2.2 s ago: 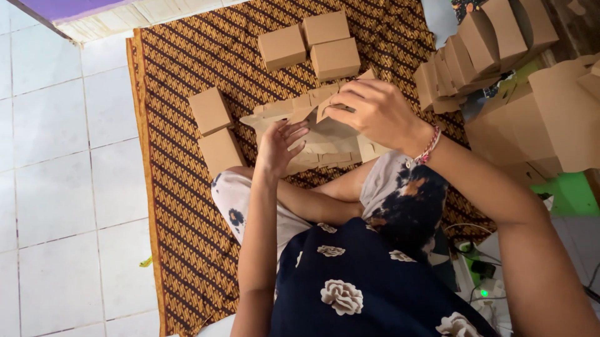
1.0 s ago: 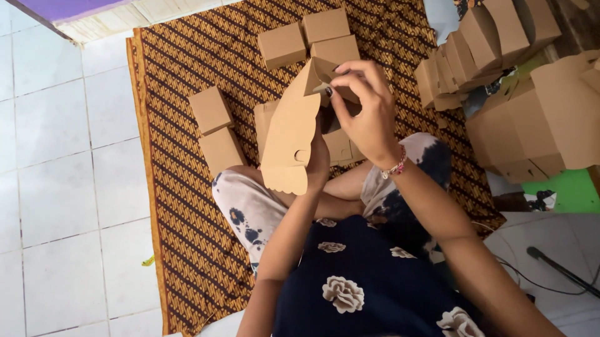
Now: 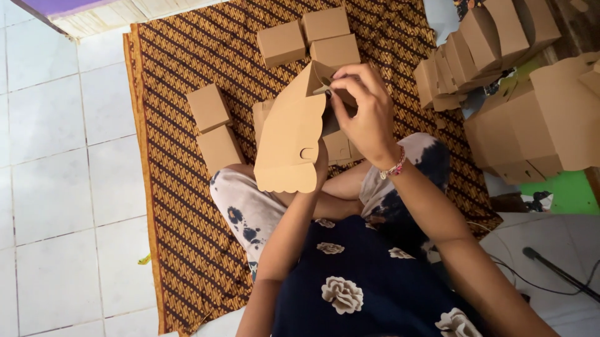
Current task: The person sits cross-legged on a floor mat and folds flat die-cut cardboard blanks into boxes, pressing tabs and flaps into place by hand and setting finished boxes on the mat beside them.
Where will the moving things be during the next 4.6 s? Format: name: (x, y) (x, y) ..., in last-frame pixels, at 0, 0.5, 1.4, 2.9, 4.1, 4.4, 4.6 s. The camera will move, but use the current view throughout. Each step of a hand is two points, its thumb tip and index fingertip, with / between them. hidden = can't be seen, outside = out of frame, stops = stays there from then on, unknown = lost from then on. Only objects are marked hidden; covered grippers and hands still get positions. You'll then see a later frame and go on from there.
brown cardboard box blank with scalloped lid: (300, 120) (301, 121) (297, 126) (296, 120) (295, 106) (280, 108) (274, 98)
left hand: (322, 129)/(317, 114) (321, 128)/(319, 115) (318, 124)/(319, 115) (305, 122)/(304, 111) (290, 104)/(282, 99) (246, 107)/(247, 98) (234, 117)/(245, 110)
right hand: (335, 97)/(332, 89) (335, 97)/(332, 93) (331, 99)/(328, 95) (324, 98)/(328, 101) (307, 118)/(301, 116) (351, 82)/(346, 79) (373, 72)/(364, 61)

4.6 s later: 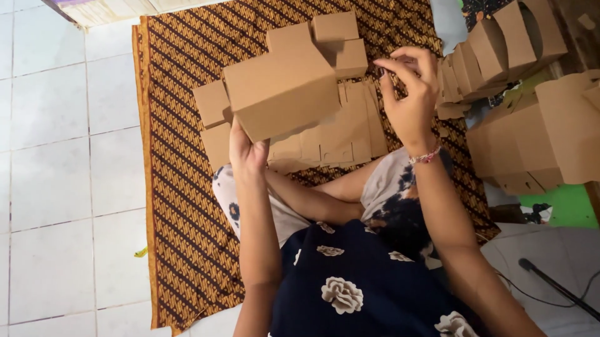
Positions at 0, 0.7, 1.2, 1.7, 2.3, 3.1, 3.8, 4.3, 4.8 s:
brown cardboard box blank with scalloped lid: (281, 94) (281, 90) (283, 102) (307, 102) (304, 105) (305, 99) (303, 98) (301, 100) (309, 101)
left hand: (240, 110)/(252, 104) (241, 121)/(250, 108) (250, 127)/(256, 111) (292, 139)/(285, 114) (272, 109)/(281, 102) (271, 102)/(277, 88) (275, 100)/(288, 110) (295, 101)/(293, 95) (328, 115)/(293, 93)
right hand: (384, 74)/(375, 62) (354, 76)/(360, 45) (343, 78)/(341, 67) (345, 77)/(342, 72) (341, 81)/(328, 78) (333, 90)/(329, 91) (329, 92)/(328, 85) (323, 93)/(325, 92) (320, 89)/(329, 93)

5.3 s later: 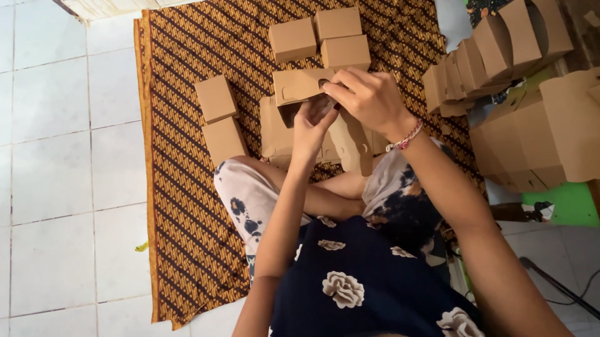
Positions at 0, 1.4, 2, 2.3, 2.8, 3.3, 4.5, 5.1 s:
brown cardboard box blank with scalloped lid: (313, 98) (314, 93) (314, 92) (312, 92) (310, 89) (311, 92) (282, 99) (291, 109)
left hand: (337, 111)/(320, 95) (320, 102)/(326, 96) (319, 102)/(326, 100) (320, 101)/(325, 100) (319, 100)/(323, 96) (312, 98)/(320, 102) (271, 102)/(289, 78) (277, 107)/(292, 91)
right hand: (327, 83)/(335, 91) (334, 81)/(335, 82) (335, 81)/(335, 84) (334, 86)/(337, 89) (340, 84)/(338, 86) (340, 85)/(342, 89) (336, 114)/(344, 103) (341, 97)/(349, 102)

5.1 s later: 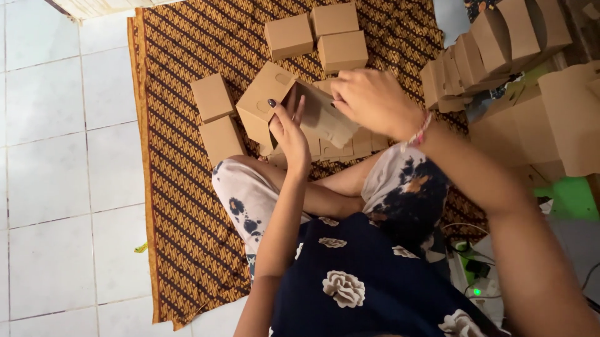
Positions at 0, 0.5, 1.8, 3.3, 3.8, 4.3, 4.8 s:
brown cardboard box blank with scalloped lid: (289, 108) (330, 111) (314, 117) (312, 115) (311, 116) stops
left hand: (275, 106)/(289, 90) (323, 111)/(336, 113) (340, 101)/(349, 95) (335, 106)/(341, 100) stops
right hand: (339, 95)/(348, 99) (334, 90)/(355, 88) (342, 69)/(344, 71) (354, 78)/(345, 78) (352, 78)/(350, 78) (352, 79)/(348, 78) (347, 79)/(346, 82)

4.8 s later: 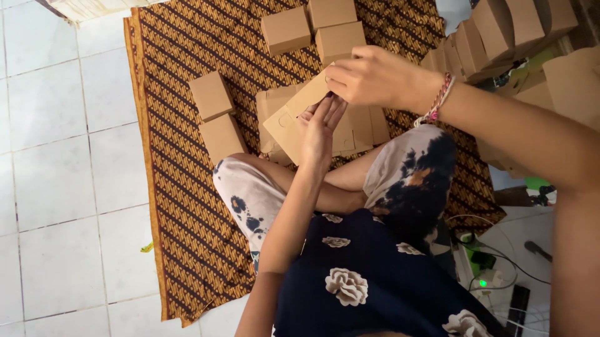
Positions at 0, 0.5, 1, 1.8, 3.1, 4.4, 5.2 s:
brown cardboard box blank with scalloped lid: (303, 112) (302, 114) (300, 115) (297, 103) (300, 101) (302, 97) (288, 89)
left hand: (327, 100)/(334, 95) (329, 102)/(336, 94) (329, 102)/(336, 93) (308, 91)/(316, 88) (313, 91)/(313, 82) (307, 93)/(312, 87) (320, 93)/(319, 87)
right hand: (343, 74)/(341, 77) (345, 71)/(342, 70) (343, 75)/(339, 71) (353, 98)/(345, 89) (328, 82)/(322, 80) (325, 85)/(323, 80) (323, 85)/(324, 91)

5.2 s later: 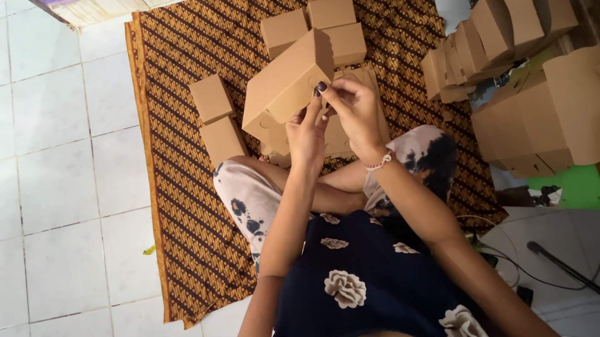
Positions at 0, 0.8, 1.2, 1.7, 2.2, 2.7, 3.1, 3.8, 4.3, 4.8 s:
brown cardboard box blank with scalloped lid: (287, 91) (294, 102) (288, 100) (301, 95) (309, 96) (325, 92) (339, 97) (332, 97) (328, 104) (328, 105)
left hand: (319, 95)/(318, 89) (311, 96)/(319, 106) (282, 98)/(288, 87) (289, 102)/(296, 91) (282, 101)/(290, 89) (259, 103)/(284, 89) (308, 96)/(319, 86) (317, 104)/(312, 89) (327, 110)/(320, 94) (328, 111)/(322, 95)
right hand: (322, 87)/(323, 92) (321, 85)/(324, 88) (378, 62)/(381, 44) (357, 64)/(359, 38) (351, 49)/(348, 38) (350, 50)/(354, 48) (344, 67)/(344, 65) (348, 82)/(348, 74) (347, 93)/(347, 84) (348, 90)/(349, 83)

